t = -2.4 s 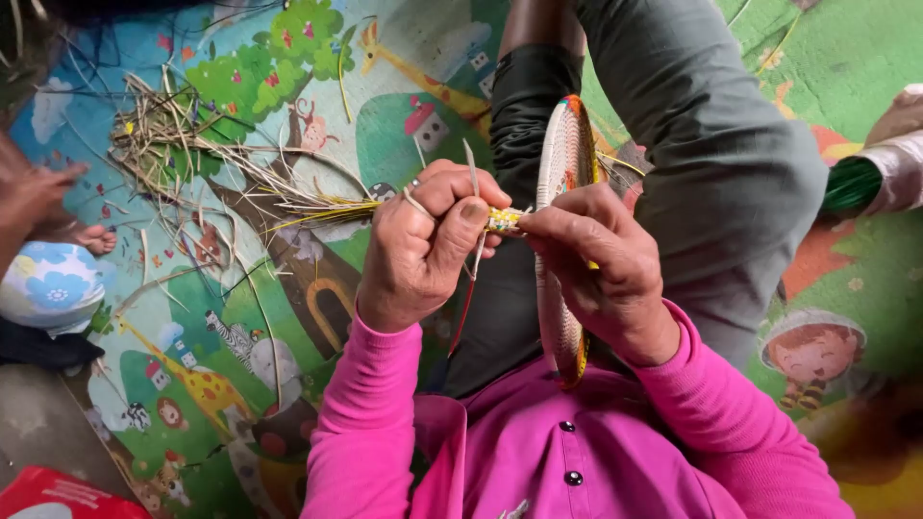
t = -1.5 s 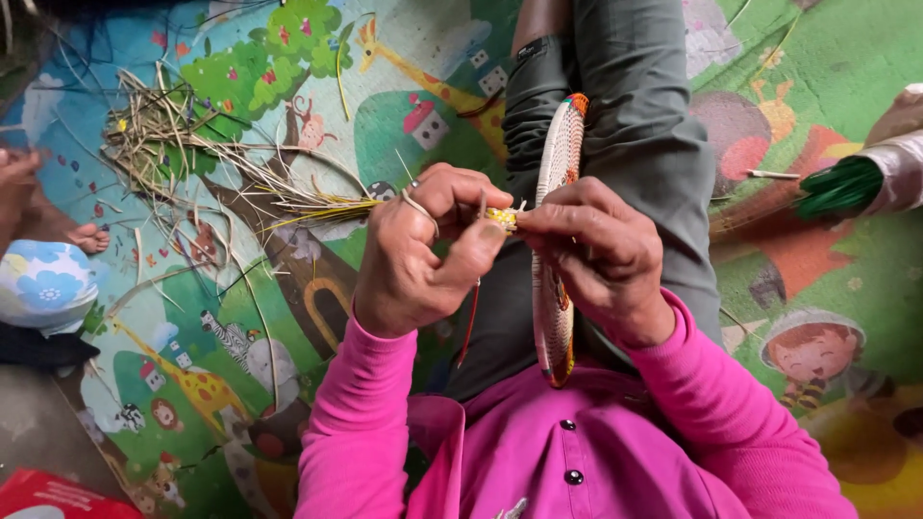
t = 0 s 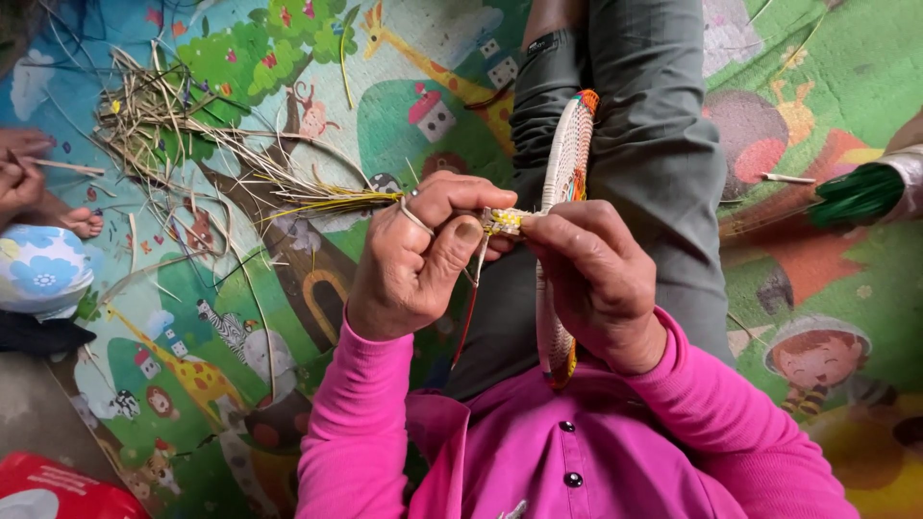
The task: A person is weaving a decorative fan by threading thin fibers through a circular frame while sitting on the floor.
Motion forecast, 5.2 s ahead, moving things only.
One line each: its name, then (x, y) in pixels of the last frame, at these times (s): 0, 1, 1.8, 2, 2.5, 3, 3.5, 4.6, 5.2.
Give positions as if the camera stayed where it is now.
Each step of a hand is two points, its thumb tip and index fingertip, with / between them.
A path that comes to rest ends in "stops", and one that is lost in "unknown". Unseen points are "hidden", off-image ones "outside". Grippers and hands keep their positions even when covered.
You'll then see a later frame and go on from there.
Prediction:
round woven fan with handle: (560, 234) (559, 244) (551, 237) (553, 237) (552, 238) (551, 241) (545, 241) stops
left hand: (473, 213)/(504, 201) (491, 235)/(505, 212) (484, 229)/(499, 203) (490, 231)/(500, 208) (487, 233)/(500, 215) (486, 236)/(498, 213) (481, 234)/(493, 214) (476, 234)/(491, 215) (486, 241)/(496, 215)

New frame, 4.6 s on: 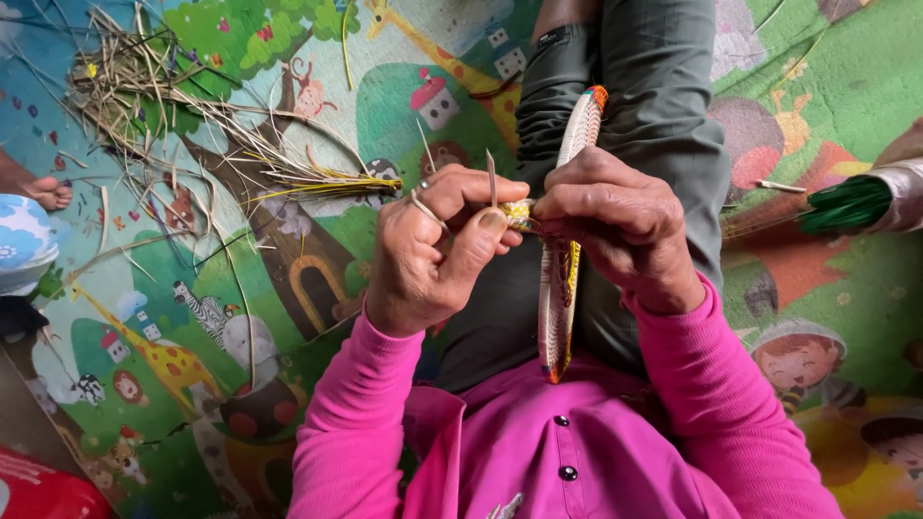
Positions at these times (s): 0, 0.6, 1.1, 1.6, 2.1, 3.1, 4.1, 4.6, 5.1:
left hand: (497, 216)/(514, 197) (508, 224)/(520, 198) (521, 238)/(514, 197) (502, 230)/(514, 202) (517, 234)/(509, 191) (504, 241)/(479, 235) (496, 241)/(490, 230) (497, 238)/(497, 225) (492, 234)/(492, 221)
right hand: (547, 223)/(544, 215) (546, 227)/(546, 219) (537, 235)/(546, 224) (544, 229)/(541, 220) (535, 238)/(543, 222) (536, 234)/(537, 224) (521, 248)/(517, 238) (513, 251)/(519, 228) (514, 245)/(522, 226)

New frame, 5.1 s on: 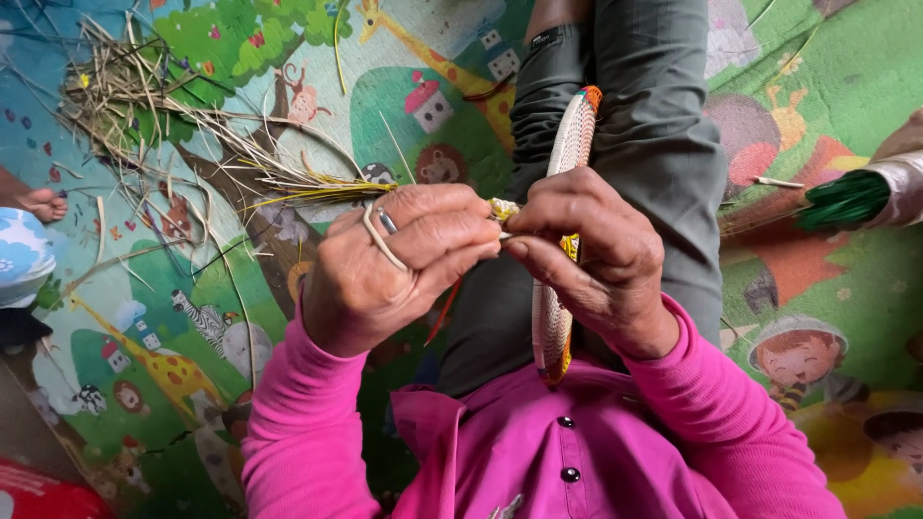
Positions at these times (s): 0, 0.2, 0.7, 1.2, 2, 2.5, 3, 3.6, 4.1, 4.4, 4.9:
round woven fan with handle: (558, 232) (561, 234) (564, 235) (560, 235) (561, 234) (560, 233) (553, 233) (539, 237) (528, 224) (526, 213) (530, 212)
thin wooden weaving pick: hidden hidden hidden hidden hidden (582, 271) (575, 277) (575, 271) (575, 265) (575, 262) (578, 252)
left hand: (488, 237)/(487, 224) (477, 232)/(473, 222) (478, 238)/(479, 229) (473, 246)/(480, 233) (479, 237)/(491, 225) (478, 229)/(484, 219) (475, 232)/(471, 222) (476, 210)/(486, 150) (510, 225)/(501, 169) (517, 217)/(509, 177) (499, 200)/(511, 176)
right hand: (510, 247)/(518, 229) (514, 243)/(529, 228) (515, 245)/(533, 233) (513, 245)/(537, 238) (512, 244)/(529, 222) (515, 241)/(529, 216) (509, 246)/(526, 214) (539, 240)/(548, 250) (520, 220)/(530, 236) (517, 216)/(530, 234) (514, 220)/(521, 231)

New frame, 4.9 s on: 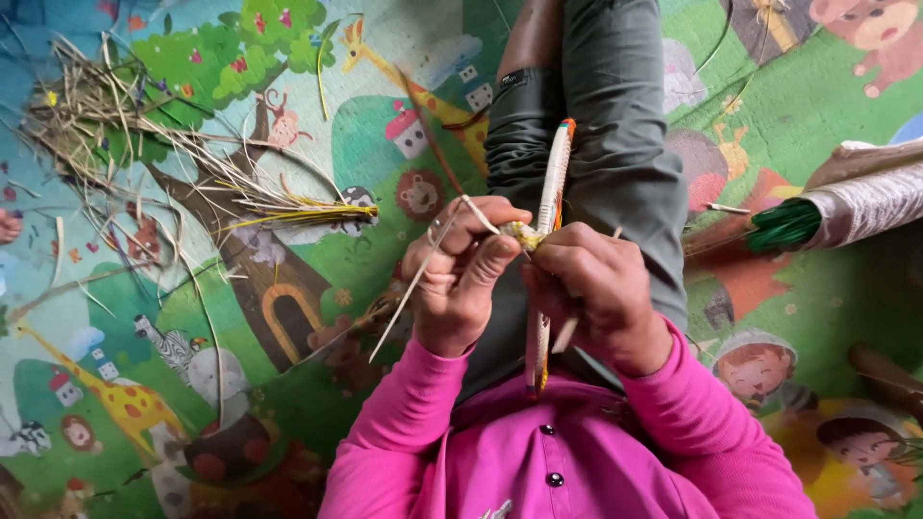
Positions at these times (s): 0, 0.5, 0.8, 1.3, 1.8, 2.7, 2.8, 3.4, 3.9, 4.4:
round woven fan with handle: (545, 252) (560, 251) stops
thin wooden weaving pick: (588, 288) (604, 293) (602, 290) (592, 287) (610, 288) (589, 288) (588, 287) (605, 283) (608, 282) (589, 282)
left hand: (520, 242)/(527, 219) (521, 238)/(524, 217) (530, 247)/(531, 216) (525, 244)/(525, 216) (513, 239)/(530, 226) (483, 252)/(520, 258) (476, 247)/(512, 270) (506, 239)/(523, 229) (508, 246)/(524, 235) (507, 249)/(520, 243)
right hand: (529, 258)/(536, 269) (545, 245)/(549, 242) (540, 263)/(543, 257) (533, 262)/(533, 261) (539, 256)/(541, 240) (530, 248)/(532, 265) (529, 248)/(527, 264) (548, 244)/(543, 245) (541, 249)/(542, 253) (530, 264)/(530, 277)

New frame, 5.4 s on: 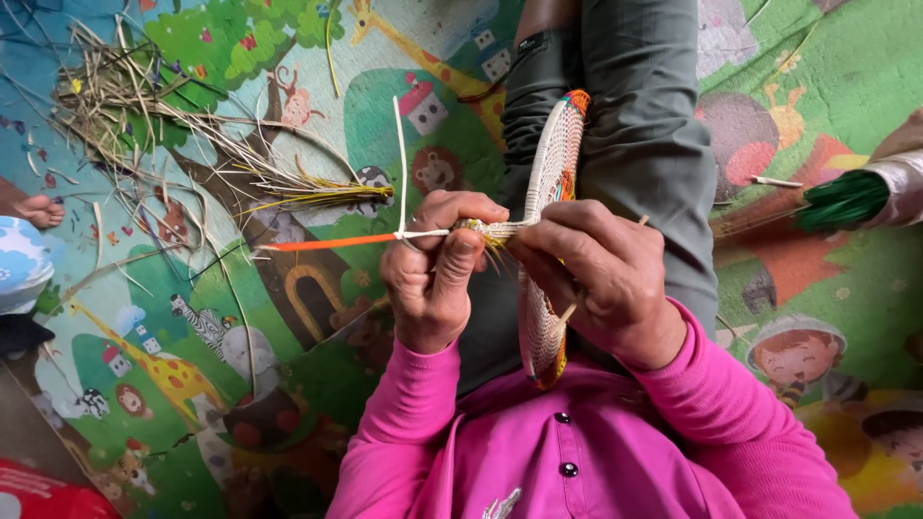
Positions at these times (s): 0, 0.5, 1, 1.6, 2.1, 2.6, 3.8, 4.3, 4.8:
round woven fan with handle: (548, 238) (555, 240) (551, 245) (555, 246) (557, 250) (562, 255) (555, 255) (554, 253) (535, 264)
thin wooden weaving pick: (598, 272) (594, 270) (593, 281) hidden hidden (594, 285) (583, 272) (573, 293) (586, 284)
left hand: (475, 233)/(498, 218) (474, 236)/(506, 218) (483, 245)/(510, 223) (485, 244)/(513, 222) (482, 250)/(504, 233) (487, 250)/(510, 229) (487, 269)/(490, 224) (442, 249)/(472, 230) (494, 251)/(521, 216)
right hand: (522, 239)/(519, 228) (521, 234)/(514, 230) (522, 241)/(524, 246) (524, 245)/(522, 260) (547, 236)/(525, 223) (516, 239)/(519, 243) (512, 254)/(511, 246) (498, 281)/(503, 236) (520, 261)/(496, 225)

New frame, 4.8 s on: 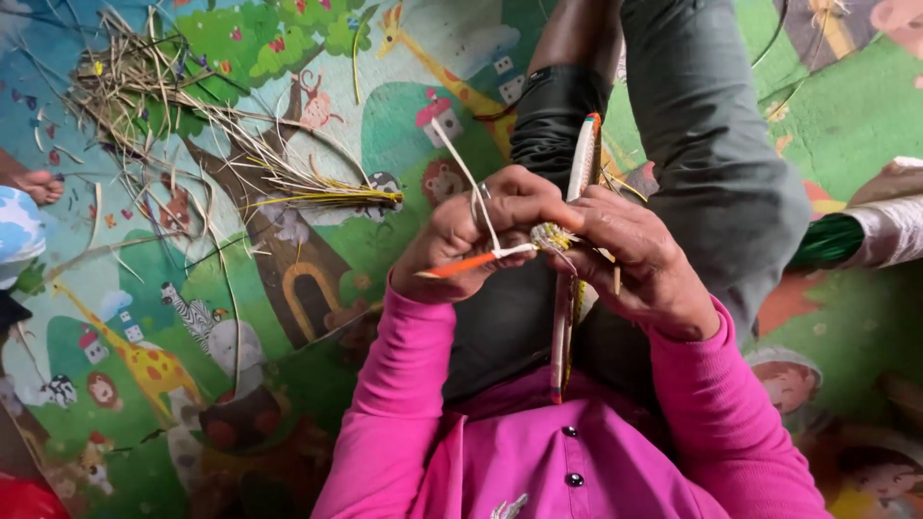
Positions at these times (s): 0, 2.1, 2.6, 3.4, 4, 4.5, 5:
round woven fan with handle: (571, 252) (568, 249) (580, 244) (599, 241) (558, 178) (572, 203) (582, 178)
thin wooden weaving pick: (617, 274) hidden (599, 430) (581, 416) (540, 386) (632, 352) (774, 300)
left hand: (535, 236)/(562, 207) (392, 214)/(350, 159) (400, 193)/(362, 177) (379, 167)/(347, 138) (505, 148)/(471, 75) (481, 224)/(479, 175) (374, 232)/(456, 171)

